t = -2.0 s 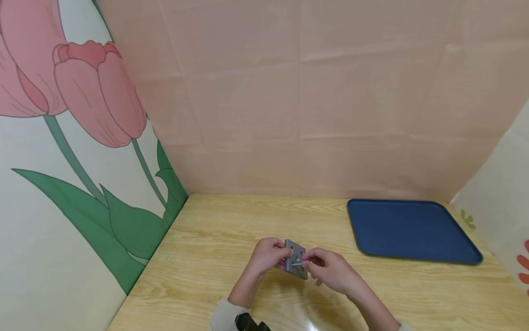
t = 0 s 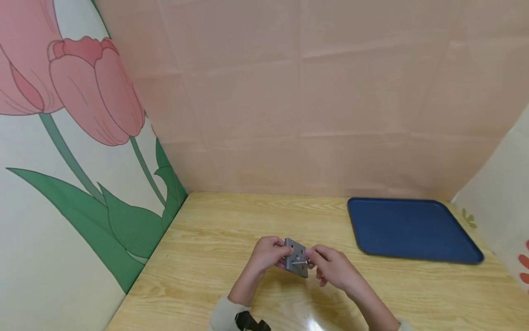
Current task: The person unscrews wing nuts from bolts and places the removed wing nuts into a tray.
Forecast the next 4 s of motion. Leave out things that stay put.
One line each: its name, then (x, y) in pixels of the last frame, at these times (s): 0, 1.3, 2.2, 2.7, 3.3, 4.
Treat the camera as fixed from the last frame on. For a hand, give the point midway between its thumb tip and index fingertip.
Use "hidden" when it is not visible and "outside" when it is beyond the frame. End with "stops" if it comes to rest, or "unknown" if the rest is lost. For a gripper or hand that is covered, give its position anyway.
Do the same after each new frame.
small metal wing nut: (309, 261) (308, 261) (323, 250) (344, 237) hidden hidden
right hand: (315, 256) (317, 262) (332, 252) (353, 238) (375, 231) (382, 232)

